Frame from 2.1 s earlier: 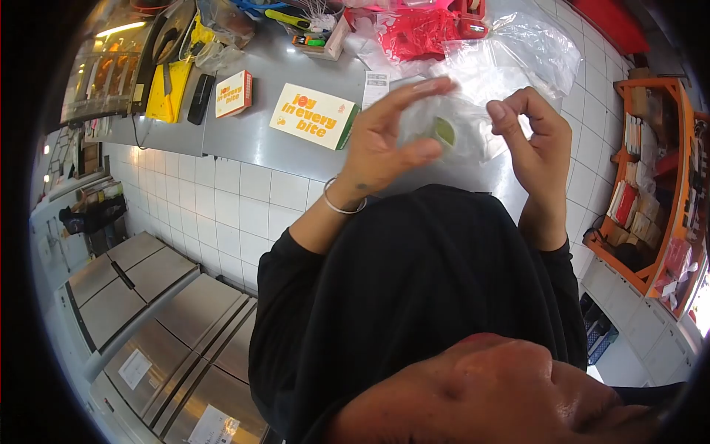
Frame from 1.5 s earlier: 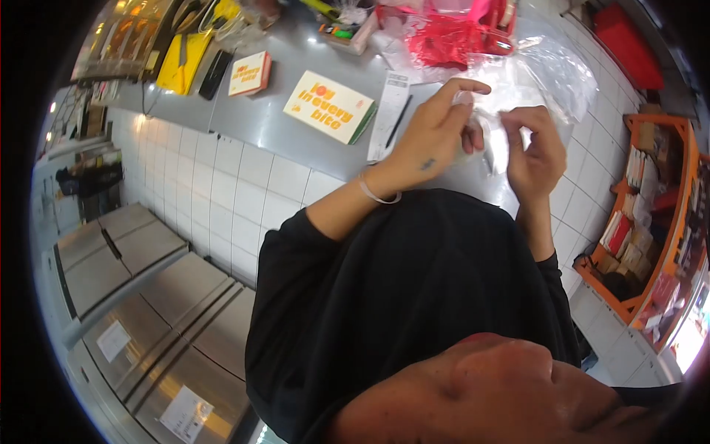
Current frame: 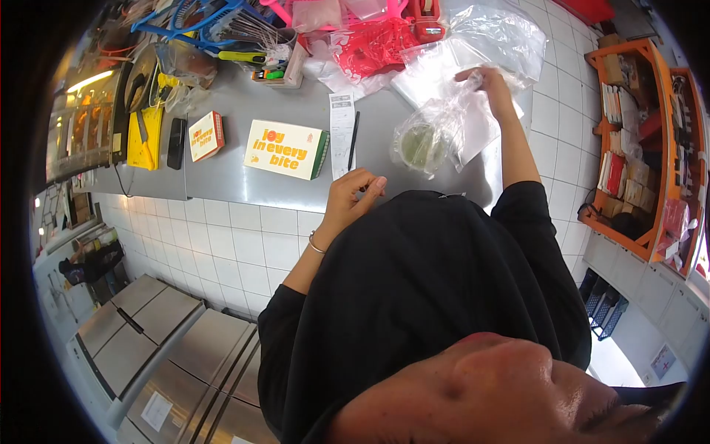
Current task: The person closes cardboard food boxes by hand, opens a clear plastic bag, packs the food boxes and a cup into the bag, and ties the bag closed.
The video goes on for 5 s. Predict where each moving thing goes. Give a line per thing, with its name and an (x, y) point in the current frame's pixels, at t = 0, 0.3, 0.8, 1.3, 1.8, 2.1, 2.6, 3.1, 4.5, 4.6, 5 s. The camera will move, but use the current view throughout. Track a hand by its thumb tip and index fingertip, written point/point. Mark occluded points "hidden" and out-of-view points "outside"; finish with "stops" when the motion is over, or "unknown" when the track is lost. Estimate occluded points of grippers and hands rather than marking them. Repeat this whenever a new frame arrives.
large clear plastic bag: (494, 50) (494, 50) (483, 54) (471, 73) (398, 144) (307, 259) (278, 318) (261, 355) (272, 306) (254, 311) (191, 271)
left hand: (384, 180)/(379, 191) (387, 181)/(386, 195) (371, 182)/(372, 194) (364, 177)/(369, 182) (320, 149)/(356, 102) (278, 262)/(299, 201) (272, 296)/(284, 285) (266, 321)/(276, 319) (264, 329)/(260, 313) (252, 302)/(244, 284) (185, 272)/(172, 247)
right hand: (479, 73)/(461, 79) (445, 108)/(454, 98) (469, 86)/(475, 82) (528, 15)/(533, 17) unknown

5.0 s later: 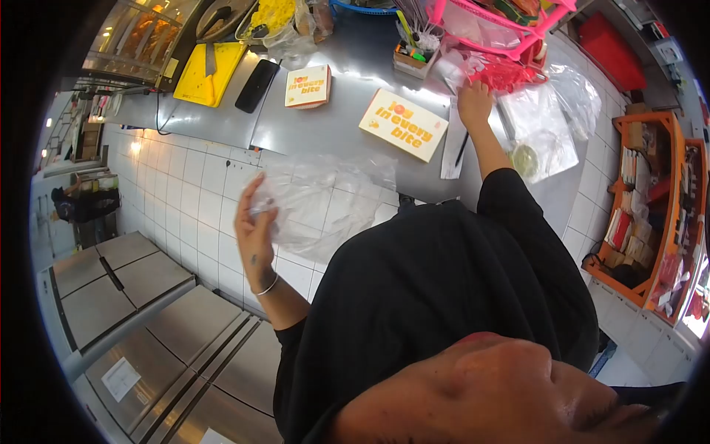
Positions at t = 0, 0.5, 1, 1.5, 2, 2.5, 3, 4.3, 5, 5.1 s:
large clear plastic bag: (322, 205) (352, 126) (382, 123) (372, 121) (358, 120) (363, 119) (370, 121) (390, 73) stops
thin whitish plastic bag: (453, 69) (462, 63) (480, 62) (458, 62) (454, 68) (485, 67) (482, 53) (474, 77) (490, 72) (499, 72)
left hand: (273, 214)/(262, 178) (292, 136)/(290, 102) (316, 131)/(328, 102) (311, 129)/(320, 102) (300, 129)/(308, 103) (302, 131)/(309, 103) (302, 137)/(311, 109) (436, 87)/(447, 69) (491, 85)/(485, 72) (490, 87)/(483, 73)
right hand: (461, 88)/(466, 87) (467, 72)/(471, 70) (492, 52)/(497, 53) (463, 77)/(463, 75) (456, 73)/(461, 73) (509, 56)/(512, 56) (509, 31)/(505, 35) (501, 66)/(499, 66) (517, 63)/(513, 54) (522, 61)/(519, 52)

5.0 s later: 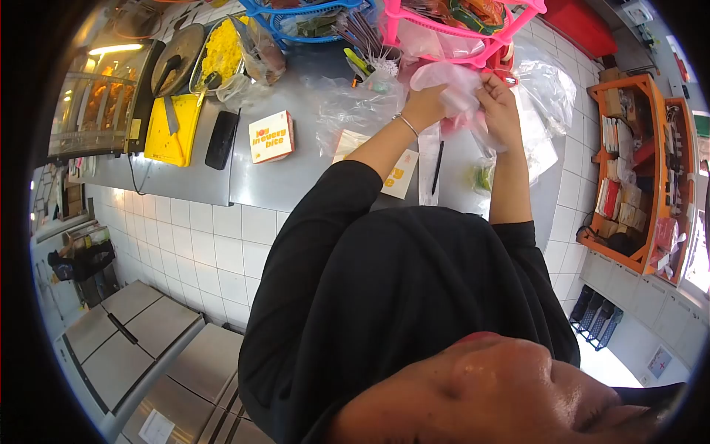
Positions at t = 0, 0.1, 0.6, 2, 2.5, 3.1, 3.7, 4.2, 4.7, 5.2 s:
large cardboard food box: (394, 170) (394, 170) (394, 170) (366, 154) (379, 154) (371, 118) (289, 185) (332, 195) (287, 203) (287, 203)
small cardboard food box: (271, 137) (271, 137) (271, 137) (271, 137) (271, 137) (271, 137) (271, 137) (271, 137) (273, 135) (283, 120)
large clear plastic bag: (349, 111) (349, 111) (294, 128) (303, 197) (315, 205) (319, 183) (337, 195) (347, 185) (322, 181) (323, 183)
thin whitish plastic bag: (455, 91) (464, 89) (480, 92) (430, 109) stops
left hand: (457, 106)/(449, 91) (457, 107)/(448, 92) (287, 118)/(277, 90) (242, 247)/(228, 218) (250, 248)/(238, 221) (252, 244)/(244, 211) (271, 221)/(255, 187) (294, 217)/(283, 184) (271, 237)/(253, 195) (273, 235)/(275, 224)
right hand: (483, 85)/(478, 76) (489, 84)/(485, 74) (481, 94)/(461, 68) (356, 173)/(351, 117) (364, 173)/(379, 125) (360, 145)/(369, 103) (316, 194)/(290, 165) (326, 199)/(318, 175) (259, 138)/(271, 108) (271, 134)/(273, 106)

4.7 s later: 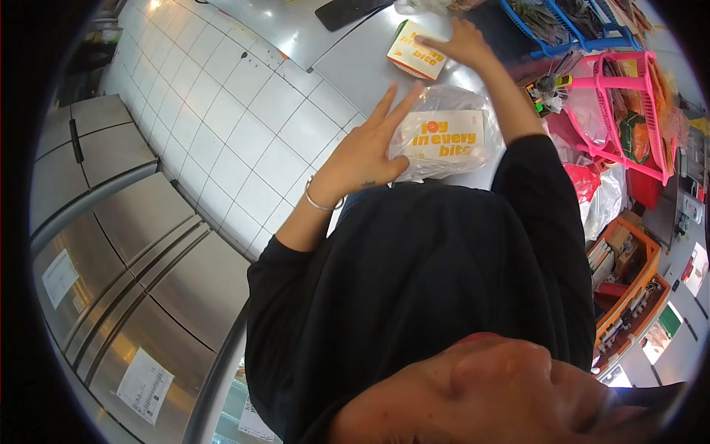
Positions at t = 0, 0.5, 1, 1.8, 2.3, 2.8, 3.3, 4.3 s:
large cardboard food box: (444, 138) (444, 138) (444, 138) (500, 173) (455, 137) stops
small cardboard food box: (418, 50) (451, 51) (450, 146) (490, 145) (468, 118) stops
large clear plastic bag: (446, 133) (437, 134) (463, 132) (527, 162) (536, 138) (526, 133) (481, 121) (510, 128)
white paper receipt: hidden hidden hidden (563, 221) (509, 190) (625, 205) (472, 121) (497, 122)
left hand: (398, 156)/(416, 99) (399, 154)/(395, 140) (444, 158)/(438, 132) (464, 86)/(450, 32) (484, 132)/(468, 34) (477, 131)/(465, 37) (436, 151)/(454, 53) (461, 126)/(463, 89)
right hand: (422, 44)/(449, 31) (457, 60)/(468, 37) (456, 144)/(456, 114) (583, 180)/(579, 169) (492, 209)/(502, 219) (595, 188)/(593, 187) (499, 136)/(514, 140) (565, 68)/(567, 74)

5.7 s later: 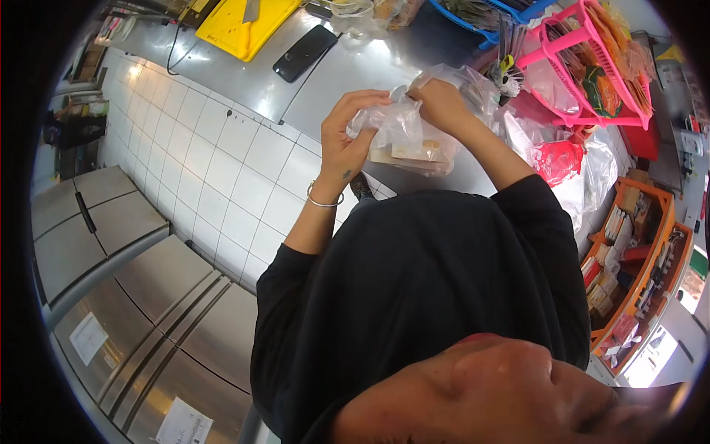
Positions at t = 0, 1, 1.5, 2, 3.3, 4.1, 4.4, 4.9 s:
large cardboard food box: (410, 151) (410, 151) (410, 151) (410, 151) (494, 107) (484, 150) (486, 140) (486, 140)
small cardboard food box: (408, 133) (408, 133) (408, 133) (408, 133) (421, 52) (441, 131) stops
large clear plastic bag: (416, 124) (442, 127) (449, 122) (432, 128) (412, 57) (429, 134) (441, 132) (437, 134)
left hand: (372, 125)/(386, 103) (429, 124)/(425, 104) (423, 120)/(432, 106) (433, 130)/(441, 108) outside (428, 121)/(422, 113) (440, 133)/(431, 121) (437, 129)/(426, 118)
right hand: (417, 100)/(416, 96) (482, 162)/(495, 153) (525, 145)/(521, 121) (433, 146)/(452, 102) (474, 115)/(506, 111) (534, 90)/(535, 84) (525, 80)/(525, 78) (522, 78)/(522, 75)

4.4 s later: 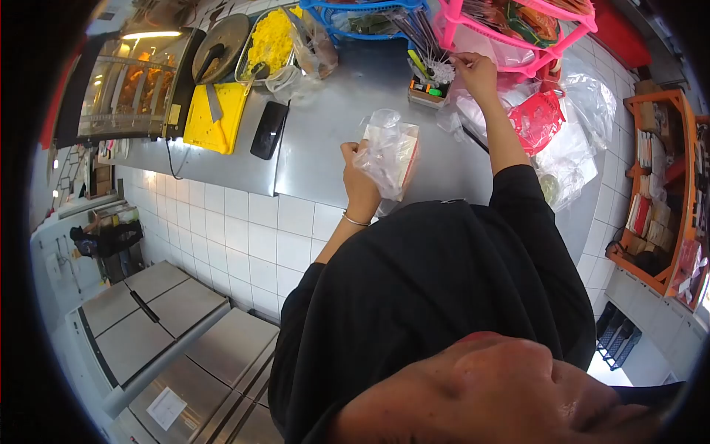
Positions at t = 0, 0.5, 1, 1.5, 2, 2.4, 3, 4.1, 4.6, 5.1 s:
large clear plastic bag: (386, 155) (384, 158) (381, 158) (374, 158) (377, 158) (386, 149) (385, 152) (358, 160) (373, 165) (379, 161)
thin white cable tie: hidden (441, 59) (482, 52) (418, 138) (406, 161) hidden hidden (372, 162) hidden hidden
left hand: (385, 156)/(373, 150) (380, 155)/(368, 149) (378, 155)/(366, 148) (376, 157)/(371, 158) (378, 148)/(366, 156) (371, 159)/(366, 152) (368, 166)/(364, 151) (362, 156)/(365, 152) (368, 165)/(370, 159) (371, 157)/(372, 149)
right hand: (451, 59)/(452, 56) (444, 60)/(446, 56) (495, 41)/(491, 38) (419, 135)/(424, 128) (412, 162)/(410, 156) (385, 173)/(386, 163) (382, 175)/(380, 164) (373, 165)/(384, 151) (377, 158)/(375, 153) (388, 193)/(389, 181)

